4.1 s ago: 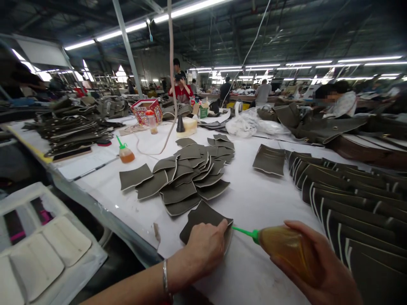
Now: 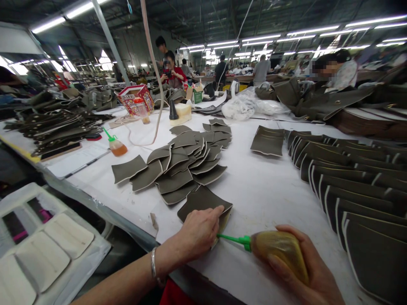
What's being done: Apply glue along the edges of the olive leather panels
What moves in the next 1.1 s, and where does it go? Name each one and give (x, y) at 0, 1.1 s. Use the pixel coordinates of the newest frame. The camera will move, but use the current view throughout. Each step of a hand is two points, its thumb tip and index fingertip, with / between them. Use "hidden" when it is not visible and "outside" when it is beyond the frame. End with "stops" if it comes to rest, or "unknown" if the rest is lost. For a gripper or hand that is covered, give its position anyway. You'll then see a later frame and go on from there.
amber glue bottle with green nozzle: (277, 251) (281, 228)
right hand: (275, 242)/(280, 227) (277, 224)/(286, 213)

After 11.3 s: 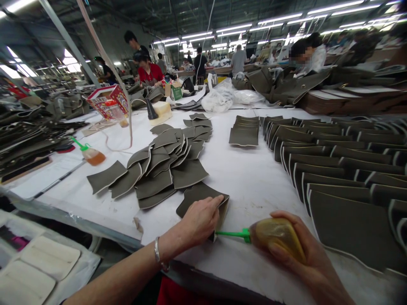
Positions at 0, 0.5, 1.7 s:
amber glue bottle with green nozzle: (275, 237) (274, 235) (280, 211)
right hand: (271, 234)/(273, 218) (268, 234)/(273, 217) (275, 209)/(284, 198)

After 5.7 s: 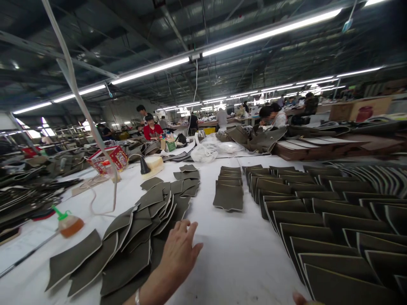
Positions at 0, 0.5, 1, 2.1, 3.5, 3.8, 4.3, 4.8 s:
amber glue bottle with green nozzle: hidden hidden outside outside outside (239, 303) outside outside
olive leather panel: (163, 251) (169, 257) outside (163, 302) (156, 298) (157, 297) (156, 298) (155, 301)
left hand: (198, 243)/(198, 226) (171, 285)/(180, 285) outside (182, 297)/(200, 281) (185, 300)/(199, 289) (184, 299)/(200, 286) (184, 297)/(199, 284) (184, 297)/(198, 278)

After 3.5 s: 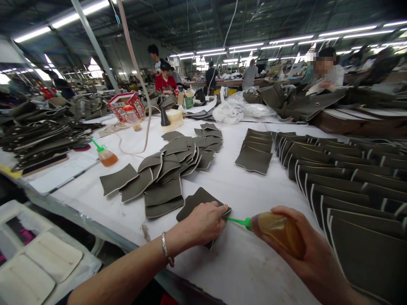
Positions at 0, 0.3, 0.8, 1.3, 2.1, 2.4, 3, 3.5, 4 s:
amber glue bottle with green nozzle: (277, 231) (278, 227) (276, 237) (271, 251) (277, 247) (276, 242) (280, 225) (279, 227) (277, 229)
right hand: (267, 232)/(273, 213) (269, 225)/(275, 211) (269, 238)/(274, 222) (268, 247)/(270, 229) (271, 246)/(277, 231) (270, 238)/(275, 226) (273, 224)/(282, 213) (272, 222)/(281, 213) (270, 223)/(275, 214)

